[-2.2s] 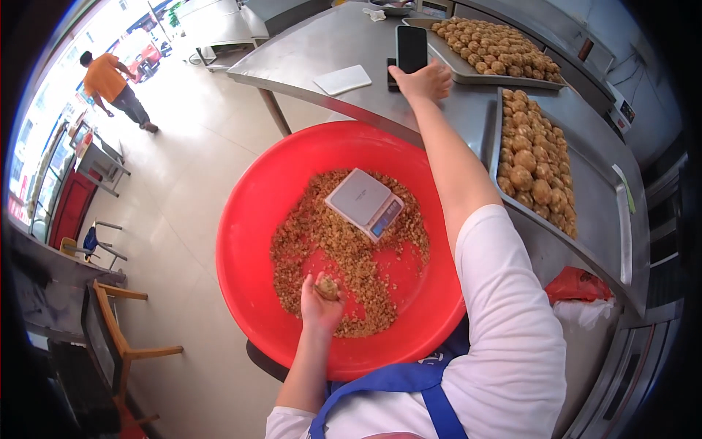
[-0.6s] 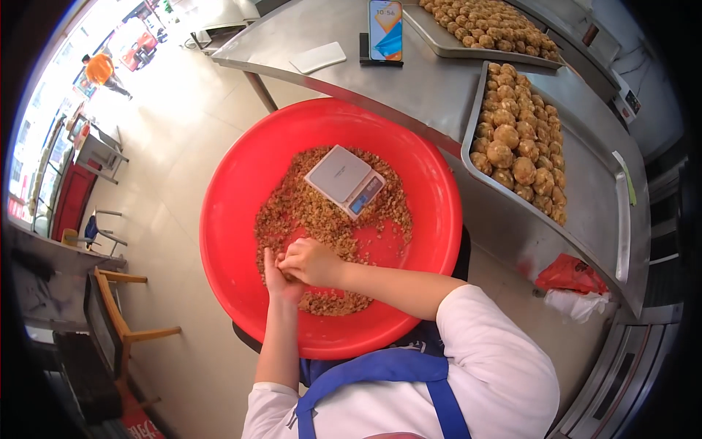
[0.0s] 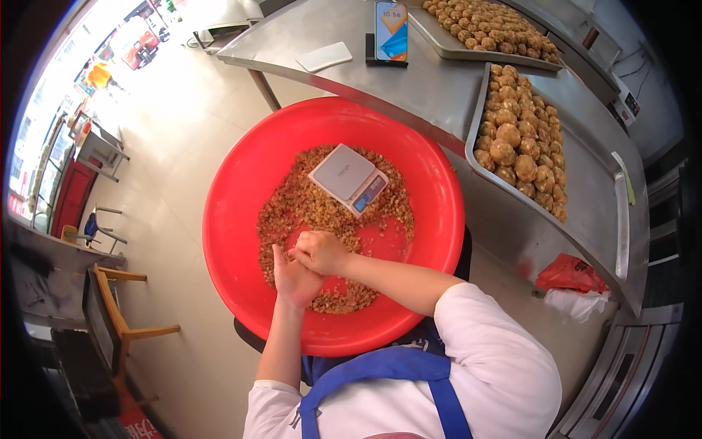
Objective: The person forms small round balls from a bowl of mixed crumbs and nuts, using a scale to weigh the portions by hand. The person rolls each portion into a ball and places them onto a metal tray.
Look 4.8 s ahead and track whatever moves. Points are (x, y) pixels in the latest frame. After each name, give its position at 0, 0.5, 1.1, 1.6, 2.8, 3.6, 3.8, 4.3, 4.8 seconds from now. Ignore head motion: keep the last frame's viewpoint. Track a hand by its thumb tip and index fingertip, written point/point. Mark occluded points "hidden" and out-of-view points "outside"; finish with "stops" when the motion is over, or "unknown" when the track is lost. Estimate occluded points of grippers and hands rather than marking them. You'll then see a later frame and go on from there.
crumb and nut ball: hidden (300, 258) (312, 263) hidden (311, 264) stops
left hand: (277, 244)/(317, 235) (278, 246)/(293, 243) (295, 249)/(306, 246) unknown
right hand: (293, 255)/(299, 254) (378, 68)/(377, 55) (400, 63)/(398, 52) (399, 54)/(396, 40) (402, 53)/(401, 43) (402, 55)/(404, 42) (403, 55)/(405, 41) (395, 55)/(391, 36) (402, 54)/(402, 41)

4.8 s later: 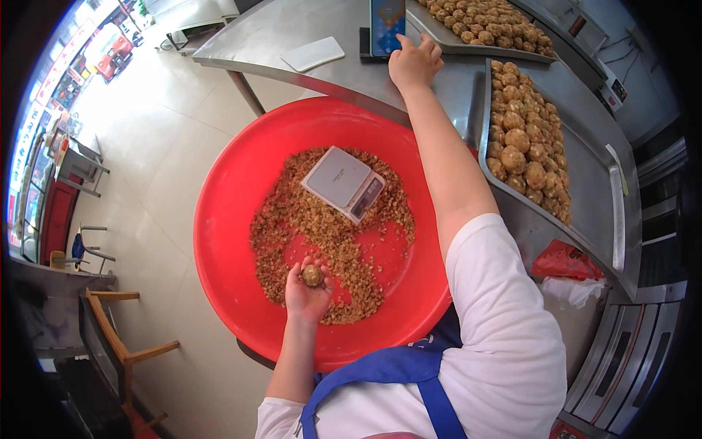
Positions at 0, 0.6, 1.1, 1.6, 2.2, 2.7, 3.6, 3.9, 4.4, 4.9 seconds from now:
crumb and nut ball: (313, 275) (312, 275) (312, 274) (313, 274) hidden hidden (343, 179) (343, 179) (302, 244) hidden
left hand: (298, 265)/(308, 260) (298, 264)/(307, 260) (296, 264)/(305, 260) (298, 263)/(307, 258) (280, 261)/(319, 246) (312, 254)/(352, 252) (358, 316)/(359, 310) (359, 299)/(360, 293) (278, 245)/(303, 238) (287, 241)/(306, 252)
right hand: (400, 50)/(399, 35) (402, 52)/(397, 43) (403, 54)/(391, 49) (391, 54)/(379, 48) (298, 262)/(312, 264) (310, 194)/(319, 196) (312, 292)/(313, 282) (311, 281)/(308, 272) (302, 247)/(298, 234) (305, 275)/(306, 271)

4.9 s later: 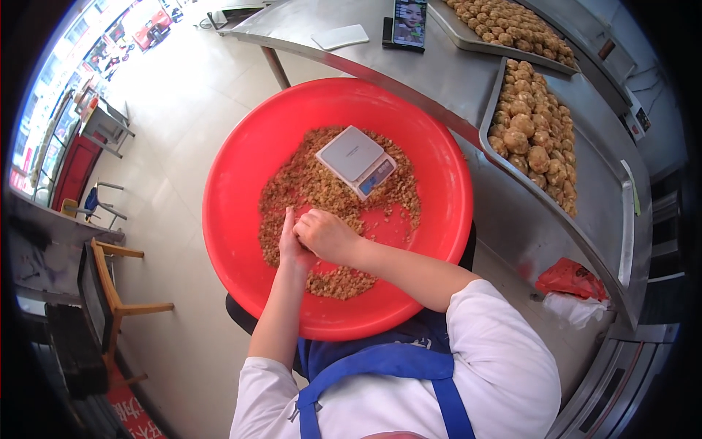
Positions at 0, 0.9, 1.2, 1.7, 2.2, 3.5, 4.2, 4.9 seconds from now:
crumb and nut ball: hidden hidden (349, 155) (349, 155) (348, 156) (306, 222) (326, 184) (344, 151)
left hand: (291, 204)/(307, 216) (362, 282)/(364, 260) (351, 295)/(351, 295) (355, 268)/(357, 255) (359, 250)/(350, 256) (289, 203)/(332, 202) (314, 201)/(349, 211) (349, 294)/(348, 291)
right hand: (302, 237)/(304, 234) (328, 159)/(332, 144) (309, 252)/(307, 241) (311, 245)/(311, 236) (349, 160)/(345, 148) (308, 212)/(304, 198) (322, 167)/(335, 173) (311, 249)/(312, 240)

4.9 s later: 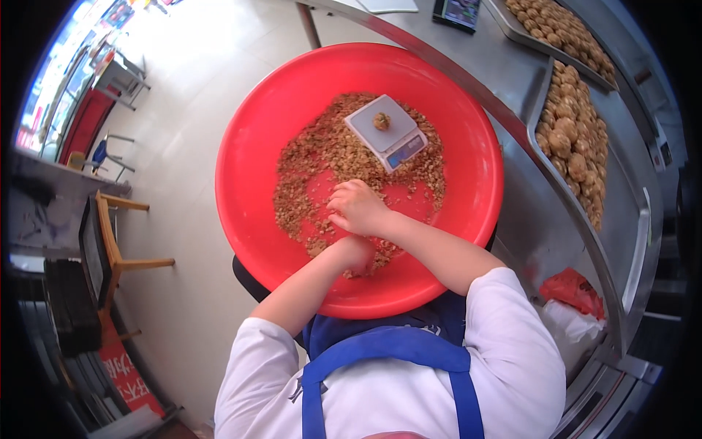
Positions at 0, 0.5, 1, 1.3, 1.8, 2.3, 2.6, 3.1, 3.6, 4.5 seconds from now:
crumb and nut ball: (381, 121) (381, 121) (363, 136) (324, 194) (332, 193) (339, 192) (340, 186) (585, 126) hidden hidden
left hand: (362, 269)/(361, 266) (375, 257)/(375, 250) (374, 185)/(375, 184) (307, 164)/(327, 171) (325, 164)/(334, 182) (321, 165)/(355, 170) (318, 164)/(359, 169) (359, 185)/(384, 195) (347, 209)/(356, 202) (361, 192)/(368, 184)
right hand: (332, 219)/(334, 210) (334, 220)/(335, 210) (362, 135)/(366, 123) (333, 187)/(330, 178) (335, 197)/(336, 193) (337, 175)/(343, 173) (332, 187)/(337, 162) (583, 118)/(579, 116) (555, 124)/(579, 102) (331, 263)/(335, 250)

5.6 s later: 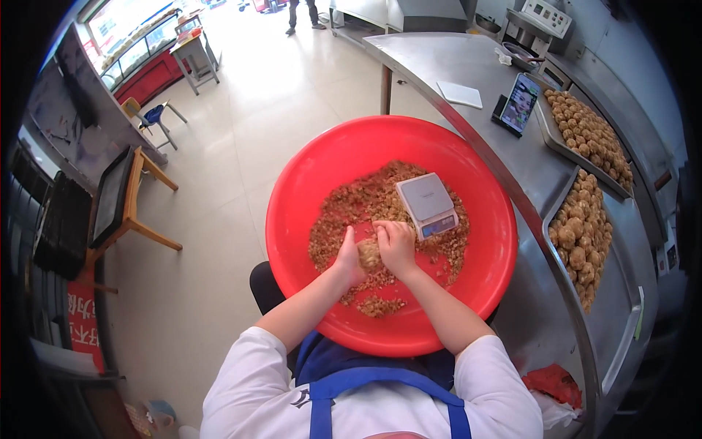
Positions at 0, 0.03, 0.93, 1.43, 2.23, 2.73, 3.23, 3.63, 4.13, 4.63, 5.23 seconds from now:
crumb and nut ball: (370, 254) (369, 253) (368, 253) hidden hidden hidden hidden (360, 249) (358, 251) (389, 227) (424, 199)
left hand: (350, 226)/(378, 234) (348, 226)/(379, 231) (358, 226)/(371, 231) (354, 218)/(391, 232) (356, 220)/(395, 234) (345, 221)/(353, 236) (357, 218)/(392, 231) (344, 217)/(362, 228) (343, 222)/(360, 231) (400, 304)/(401, 280) (369, 321)/(368, 319)
right hand: (373, 233)/(371, 231) (374, 232)/(375, 230) (374, 233)/(371, 227) (368, 228)/(371, 232) (368, 236)/(373, 240) (355, 250)/(355, 246) (368, 235)/(371, 239) (361, 245)/(362, 238) (369, 233)/(367, 230) (428, 189)/(438, 182) (357, 267)/(361, 261)

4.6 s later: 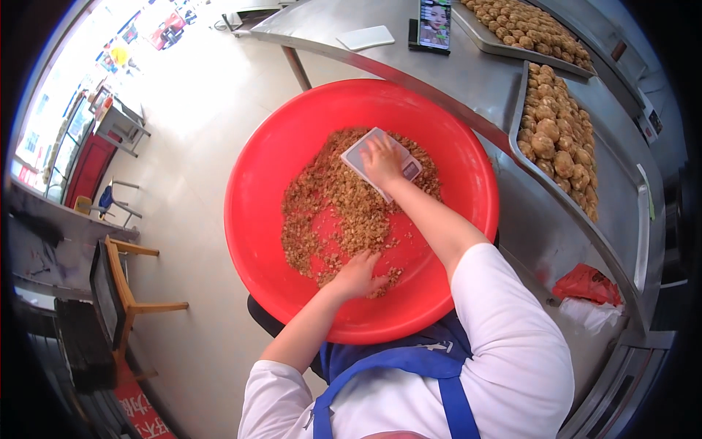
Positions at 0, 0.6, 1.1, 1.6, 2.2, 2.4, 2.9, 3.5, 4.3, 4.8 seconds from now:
crumb and nut ball: (344, 205) (366, 159) (366, 159) (484, 117) hidden hidden hidden hidden hidden hidden
left hand: (389, 275)/(381, 249) (370, 303)/(368, 300) (362, 276)/(362, 273) (370, 290)/(365, 273) (357, 230)/(357, 235) (330, 217)/(335, 222) (309, 220)/(316, 222) (310, 210)/(317, 206) (297, 217)/(323, 220) (309, 221)/(351, 211)
right hand: (363, 149)/(370, 137) (330, 260)/(332, 252) (332, 212)/(333, 201) (483, 123)/(482, 106) (389, 201)/(391, 180) (355, 205)/(352, 186) (282, 232)/(283, 211) (333, 244)/(335, 237) (341, 207)/(340, 212) (318, 221)/(332, 225)

